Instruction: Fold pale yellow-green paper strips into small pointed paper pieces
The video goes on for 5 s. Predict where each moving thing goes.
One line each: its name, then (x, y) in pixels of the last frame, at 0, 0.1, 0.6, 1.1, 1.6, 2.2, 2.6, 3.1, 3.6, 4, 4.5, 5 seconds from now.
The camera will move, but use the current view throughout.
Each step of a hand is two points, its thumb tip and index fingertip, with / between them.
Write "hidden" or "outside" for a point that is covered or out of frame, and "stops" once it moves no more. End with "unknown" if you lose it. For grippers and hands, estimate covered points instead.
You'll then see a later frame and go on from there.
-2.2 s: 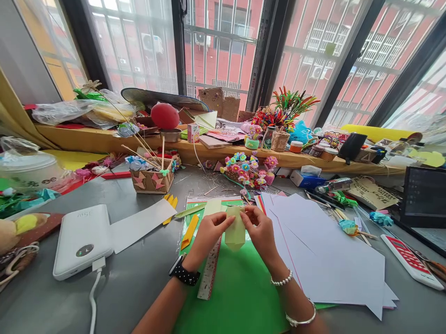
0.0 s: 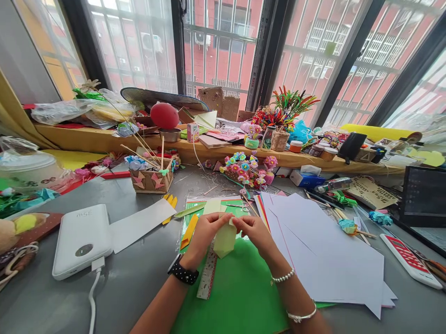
left hand: (233, 214)/(236, 221) (234, 215)/(236, 223) (234, 219)/(232, 216) (232, 219)/(228, 210) (236, 223)/(229, 213) (237, 225)/(230, 215) (238, 225)/(231, 216) (237, 225)/(231, 216) (236, 225)/(230, 216) (237, 228)/(231, 218) (235, 224)/(225, 215) (237, 228)/(228, 218)

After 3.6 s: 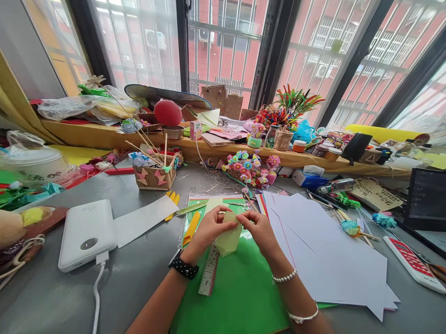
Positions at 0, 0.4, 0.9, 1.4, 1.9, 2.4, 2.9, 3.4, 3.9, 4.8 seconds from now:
pale yellow-green paper piece: (228, 237) (229, 241) (226, 237) (227, 240) (237, 198) (230, 199) (228, 198) (231, 199) (237, 201) (233, 201)
left hand: (239, 222)/(232, 214) (240, 226)/(234, 216) (238, 222)/(227, 213) (239, 226)/(230, 216) (234, 215)/(230, 207) (232, 211)/(235, 214) (232, 210)/(236, 211) (235, 213)/(235, 216) (236, 215)/(237, 218) (239, 220)/(239, 216)
right hand: (239, 216)/(238, 222) (237, 217)/(239, 226) (237, 218)/(240, 228) (235, 220)/(239, 225) (247, 208)/(249, 213) (237, 216)/(237, 222) (235, 218)/(231, 221) (245, 218)/(238, 206) (242, 219)/(238, 217) (242, 214)/(242, 207)

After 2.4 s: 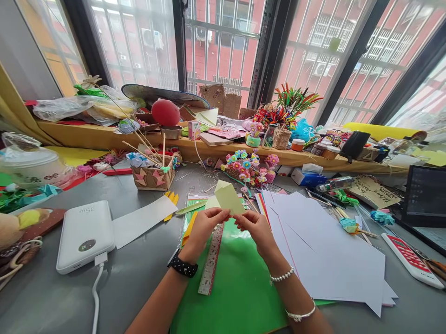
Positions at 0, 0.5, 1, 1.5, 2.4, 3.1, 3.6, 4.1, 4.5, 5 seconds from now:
left hand: (231, 210)/(233, 214) (231, 209)/(234, 211) (234, 212)/(233, 215) (235, 215)/(236, 218) (238, 219)/(238, 215) (237, 218)/(239, 218) (235, 216)/(234, 216) (232, 214)/(234, 214) (233, 214)/(234, 213) (234, 216)/(227, 205)
right hand: (236, 216)/(236, 222) (234, 218)/(229, 220) (243, 217)/(236, 206) (240, 219)/(236, 217) (241, 213)/(241, 206) (239, 215)/(237, 217) (238, 216)/(238, 221) (235, 218)/(234, 222) (233, 220)/(235, 225) (231, 223)/(233, 228)

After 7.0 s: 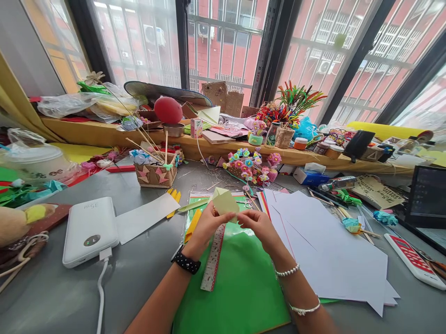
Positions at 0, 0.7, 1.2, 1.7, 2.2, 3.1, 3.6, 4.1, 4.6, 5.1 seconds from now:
pale yellow-green paper piece: (225, 203) (235, 211) (236, 214) (233, 217) (233, 225) (231, 233) (228, 233) (238, 213) (238, 213) (232, 213)
left hand: (237, 213)/(230, 203) (232, 211)/(238, 200) (235, 214)/(237, 213) (233, 210)/(235, 211) (238, 212)/(236, 213) (240, 215)/(237, 222) (240, 217)/(235, 224) (231, 210)/(232, 210) (232, 211)/(231, 207) (226, 205)/(221, 197)
right hand: (239, 214)/(237, 218) (245, 213)/(240, 213) (242, 214)/(239, 214) (249, 209)/(246, 211) (244, 211)/(241, 214) (244, 211)/(241, 216) (242, 213)/(240, 217) (250, 206)/(249, 208) (250, 206)/(249, 207) (240, 215)/(239, 218)

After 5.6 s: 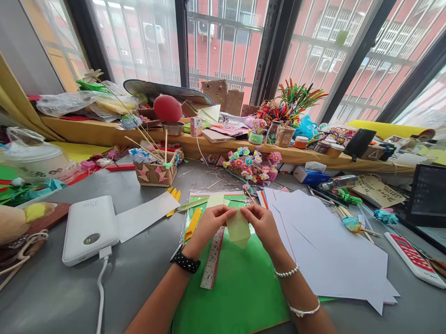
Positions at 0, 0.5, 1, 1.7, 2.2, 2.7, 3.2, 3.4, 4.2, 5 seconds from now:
pale yellow-green paper piece: (238, 228) (236, 233) (238, 243) (237, 244) (234, 242) (231, 235) (229, 238) (229, 238) (238, 209) (238, 211)
left hand: (237, 211)/(237, 217) (237, 214)/(237, 221) (241, 222)/(237, 230) (241, 222)/(237, 229) (243, 223)/(238, 230) (242, 221)/(237, 227) (241, 224)/(233, 231) (241, 224)/(232, 232) (234, 212)/(234, 212) (231, 208)/(234, 202)
right hand: (242, 210)/(242, 215) (241, 211)/(242, 218) (239, 215)/(238, 219) (241, 212)/(242, 219) (240, 213)/(245, 221) (242, 209)/(245, 219) (242, 212)/(245, 219) (240, 212)/(244, 224) (253, 203)/(254, 209) (251, 208)/(244, 204)

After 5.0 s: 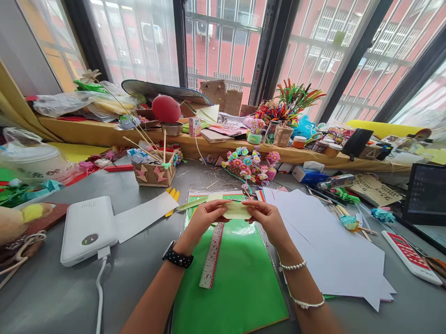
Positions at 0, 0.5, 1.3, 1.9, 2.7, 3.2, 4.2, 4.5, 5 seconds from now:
pale yellow-green paper piece: (236, 211) (236, 213) (236, 216) (235, 216) (235, 216) (236, 215) (238, 213) (236, 215) (236, 221)
left hand: (229, 208)/(232, 201) (231, 206)/(234, 208) (232, 210)/(235, 210) (232, 209)/(233, 211) (231, 209)/(233, 212) (231, 209)/(232, 211) (229, 205)/(230, 204) (231, 209)/(232, 210) (236, 213)/(235, 215)
right hand: (249, 208)/(242, 204) (248, 209)/(241, 207) (244, 209)/(241, 210) (243, 209)/(240, 210) (244, 208)/(240, 212) (246, 206)/(243, 211) (251, 203)/(246, 208) (246, 206)/(243, 209) (240, 212)/(239, 214)

